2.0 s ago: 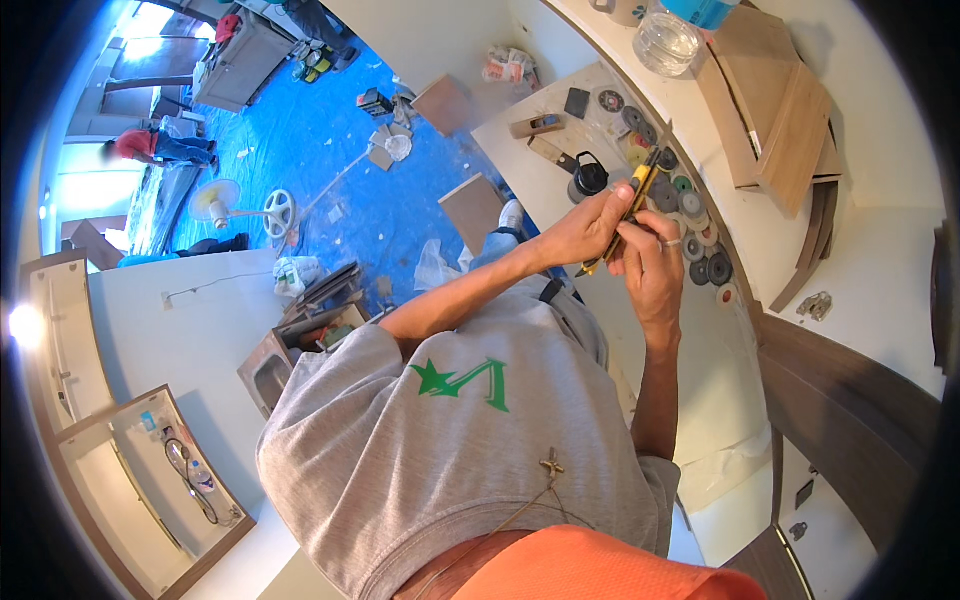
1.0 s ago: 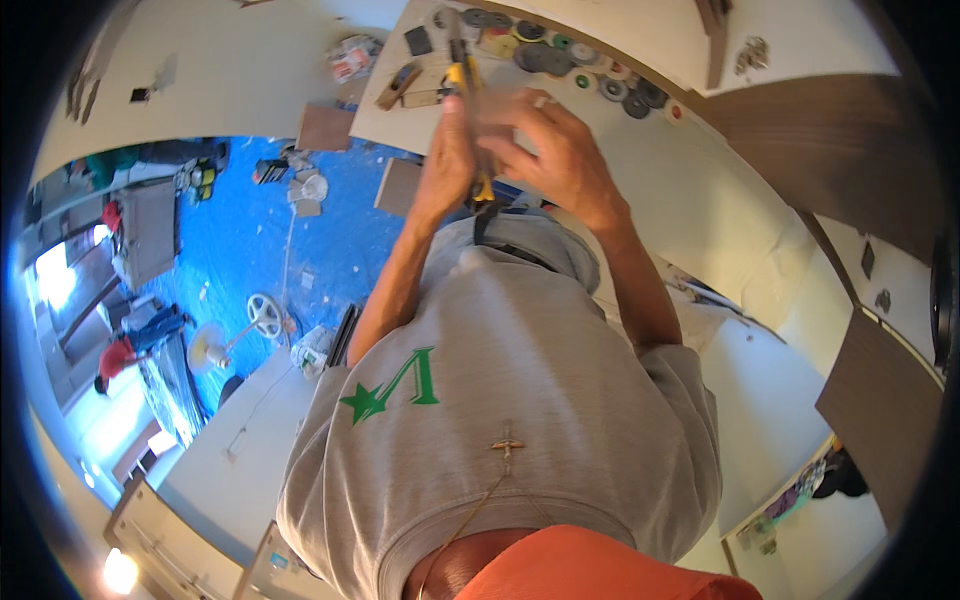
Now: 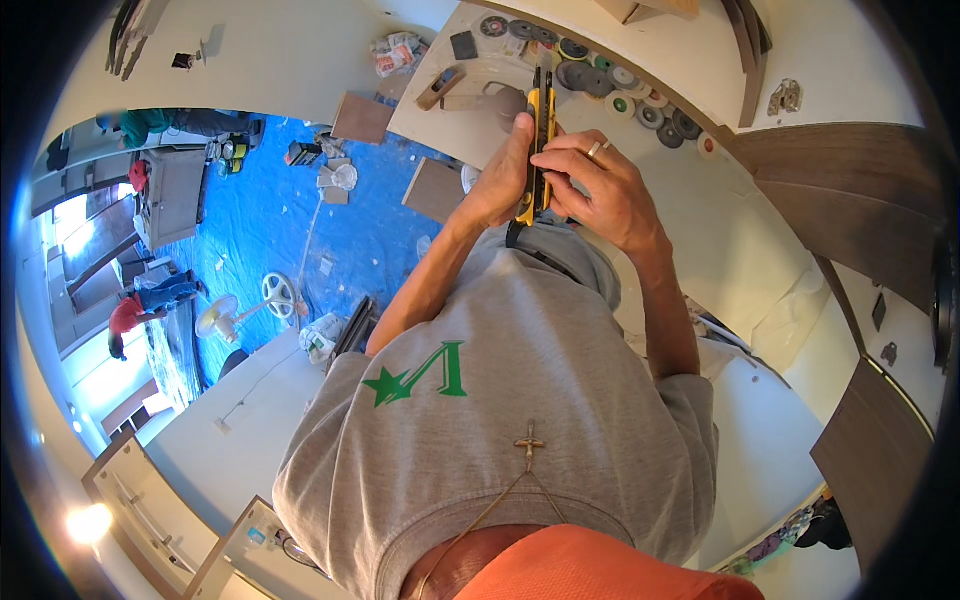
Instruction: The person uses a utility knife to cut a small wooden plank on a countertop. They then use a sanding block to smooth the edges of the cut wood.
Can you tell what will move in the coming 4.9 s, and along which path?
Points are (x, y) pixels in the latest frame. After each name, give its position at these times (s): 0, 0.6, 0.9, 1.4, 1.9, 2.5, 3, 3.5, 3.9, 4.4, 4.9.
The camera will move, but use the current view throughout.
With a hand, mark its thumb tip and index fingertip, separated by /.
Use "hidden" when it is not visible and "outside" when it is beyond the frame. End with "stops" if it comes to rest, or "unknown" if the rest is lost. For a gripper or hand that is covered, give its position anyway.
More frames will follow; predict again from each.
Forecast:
yellow and black utility knives: (540, 138) (529, 137) (525, 108) (470, 81) (414, 68) (382, 54) (383, 46) (386, 45) (389, 52) (463, 36) (622, 81)
left hand: (520, 109)/(563, 140) (515, 115)/(549, 138) (509, 101)/(531, 116) (448, 76)/(475, 86) (389, 66)/(415, 73) (348, 57)/(379, 60) (358, 50)/(385, 49) (366, 51)/(391, 52) (368, 58)/(393, 61) (423, 49)/(460, 42) (486, 32)/(491, 16)
right hand: (558, 187)/(543, 160) (546, 177)/(542, 151) (533, 127)/(535, 109) (498, 105)/(496, 87) (437, 87)/(434, 77) (407, 64)/(410, 65) (405, 61)/(405, 52) (409, 63)/(404, 49) (415, 71)/(411, 55) (488, 62)/(480, 39) (605, 93)/(618, 66)

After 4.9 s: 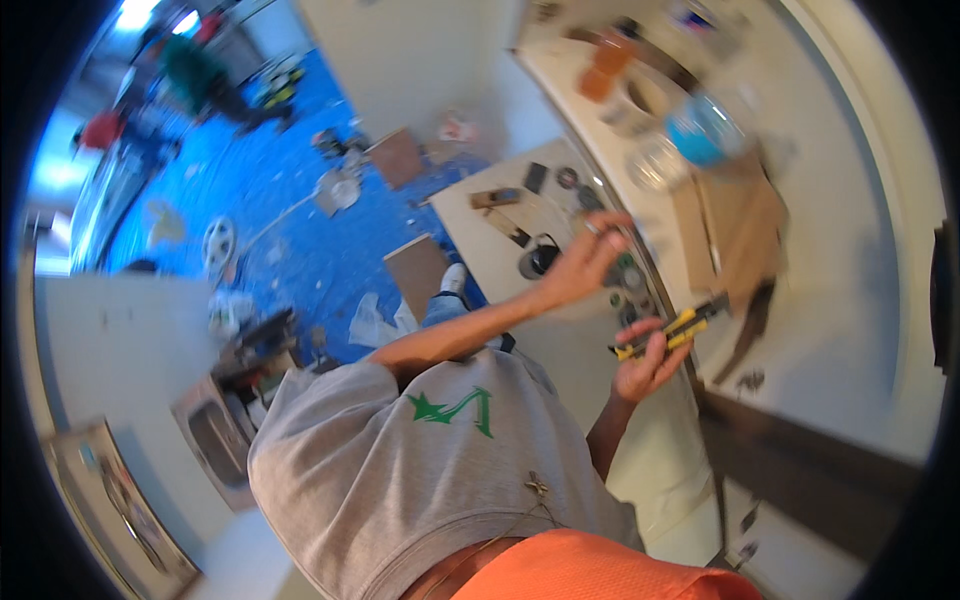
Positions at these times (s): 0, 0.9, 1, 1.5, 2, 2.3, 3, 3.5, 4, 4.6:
yellow and black utility knives: (670, 330) (696, 370) (710, 362) (719, 361) (727, 350) (733, 330) (667, 295) (634, 276) (622, 270) (628, 261)
light wooden block: (751, 247) (753, 244) (755, 246) (753, 255) (720, 324) (709, 294) (622, 270) (580, 268) (572, 261) (578, 255)
left hand: (619, 240)/(626, 226) (730, 283)/(716, 247) (729, 283)/(713, 251) (735, 281)/(718, 280) (643, 343)/(642, 336) (614, 353)/(617, 335) (561, 249)/(614, 259) (544, 232)/(607, 247) (544, 222)/(602, 239) (553, 214)/(612, 237)
right hand: (658, 333)/(673, 316) (690, 371)/(689, 365) (704, 362)/(701, 356) (723, 357)/(717, 352) (729, 351)/(736, 325) (708, 321)/(722, 301) (636, 300)/(643, 265) (608, 293)/(621, 253) (593, 284)/(613, 244) (599, 275)/(613, 238)

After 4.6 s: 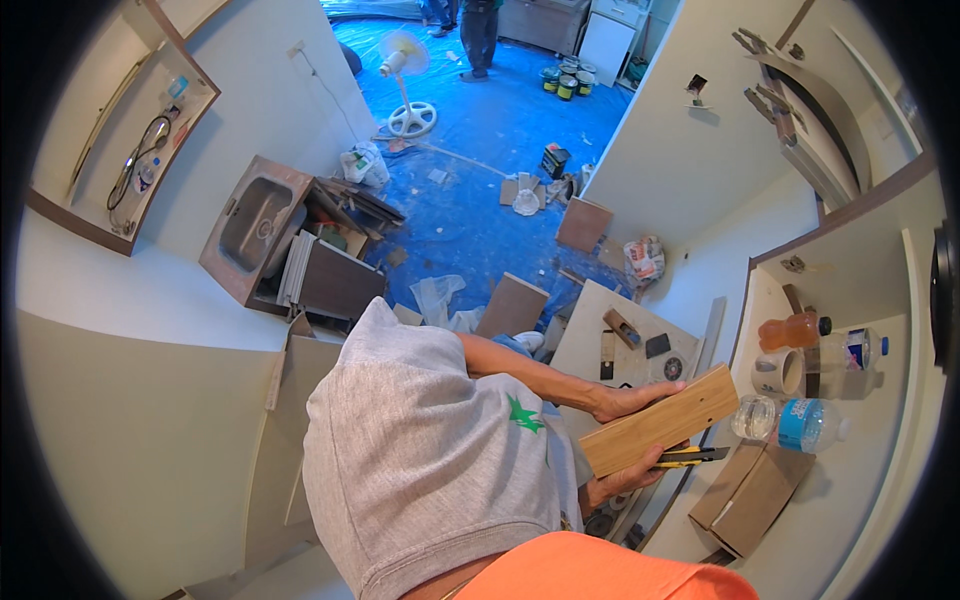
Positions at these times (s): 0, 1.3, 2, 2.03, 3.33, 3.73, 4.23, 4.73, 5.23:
yellow and black utility knives: (681, 456) (670, 447) (761, 295) (762, 292) (761, 287) (760, 287) (758, 290) (757, 295) (755, 299)
light wooden block: (660, 421) (666, 328) (730, 312) (731, 309) (732, 315) stops
left hand: (683, 383)/(689, 432) (668, 286)/(688, 323) (724, 277)/(750, 300) (724, 277)/(751, 299) (728, 283)/(744, 303) stops
right hand: (661, 446)/(685, 433) (664, 448)/(672, 442) (758, 306)/(766, 288) (758, 304)/(767, 286) (762, 296)/(764, 280) (761, 297)/(764, 277) (760, 303)/(763, 281) (757, 310)/(761, 286) (755, 318)/(760, 291)

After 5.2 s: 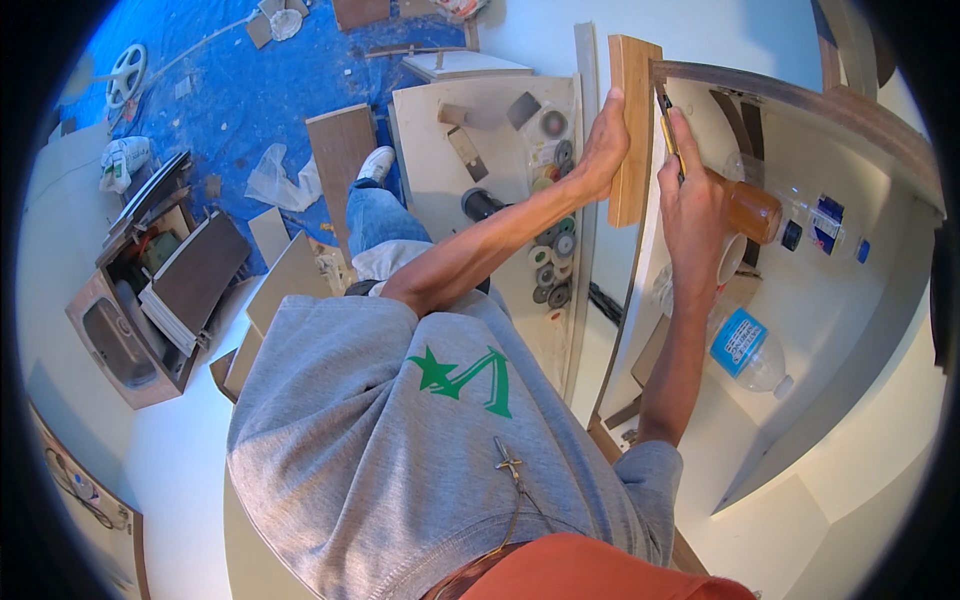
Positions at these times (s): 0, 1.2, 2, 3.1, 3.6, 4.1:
yellow and black utility knives: (669, 129) (668, 147) (665, 168) (661, 208) (659, 215) (656, 214)
light wooden block: (631, 130) (633, 129) (629, 149) (627, 184) (624, 201) (625, 199)
left hand: (613, 91)/(640, 98) (615, 92)/(647, 103) (614, 111)/(644, 122) (613, 143)/(644, 158) (613, 162)/(653, 183) (613, 164)/(650, 181)
right hand: (672, 164)/(677, 115) (670, 184)/(676, 134) (668, 203)/(675, 154) (663, 240)/(671, 196) (659, 245)/(667, 204) (655, 245)/(669, 204)

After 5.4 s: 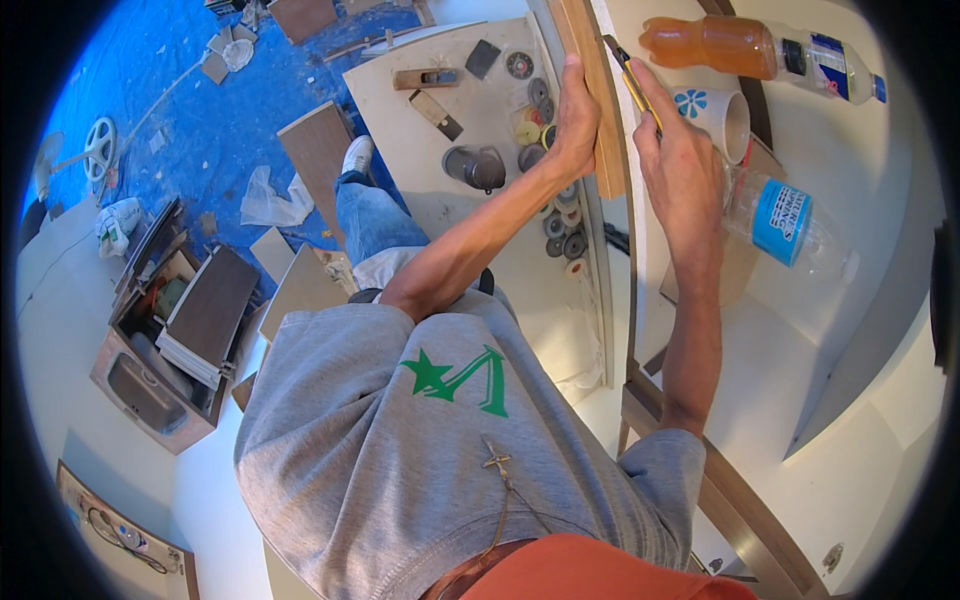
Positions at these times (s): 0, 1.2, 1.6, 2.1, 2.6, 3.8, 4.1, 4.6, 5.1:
yellow and black utility knives: (631, 82) (638, 116) (640, 137) (643, 158) (645, 180) (646, 247) (647, 258) (645, 282) (660, 308)
light wooden block: (597, 90) (602, 106) (606, 125) (610, 142) (611, 159) (618, 213) (619, 234) stops
left hand: (565, 56)/(615, 63) (573, 74)/(611, 77) (579, 89)/(618, 92) (581, 113)/(617, 110) (587, 131)/(623, 129) (596, 185)/(628, 190) (603, 208)/(634, 206) (596, 219)/(629, 223) (595, 212)/(630, 209)
right hand: (649, 119)/(641, 65) (650, 156)/(641, 102) (651, 175)/(648, 120) (650, 193)/(648, 141) (651, 215)/(649, 164) (651, 276)/(655, 234) (650, 286)/(656, 247) (647, 311)/(655, 275) (660, 330)/(667, 294)

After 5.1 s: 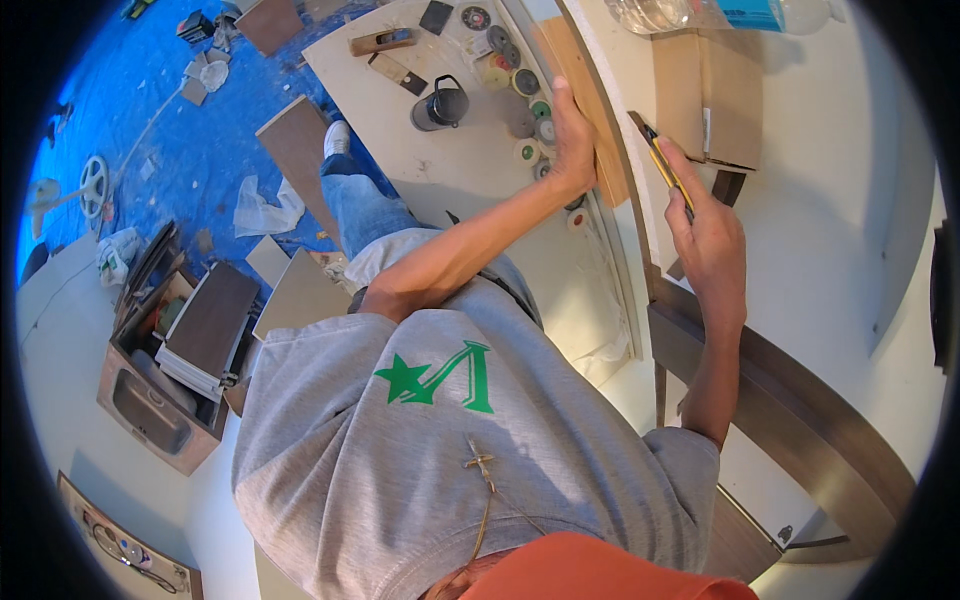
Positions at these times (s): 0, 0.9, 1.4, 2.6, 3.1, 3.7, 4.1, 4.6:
yellow and black utility knives: (662, 162) (630, 108) (637, 139) (606, 219) (550, 235) (549, 263) (529, 271) (527, 277)
light wooden block: (591, 109) (584, 94) (594, 115) (536, 161) (506, 172) (518, 185) (498, 196) (503, 197)
left hand: (554, 78)/(598, 80) (542, 63)/(597, 67) (555, 83)/(603, 94) (516, 133)/(550, 129) (458, 158)/(538, 145) (635, 574)/(639, 559) (630, 556)/(620, 556) (587, 412)/(638, 335)
right hand: (671, 195)/(663, 139) (644, 138)/(629, 84) (652, 173)/(642, 119) (585, 236)/(600, 220) (518, 251)/(518, 226) (521, 276)/(523, 249) (507, 284)/(506, 257) (499, 289)/(503, 262)

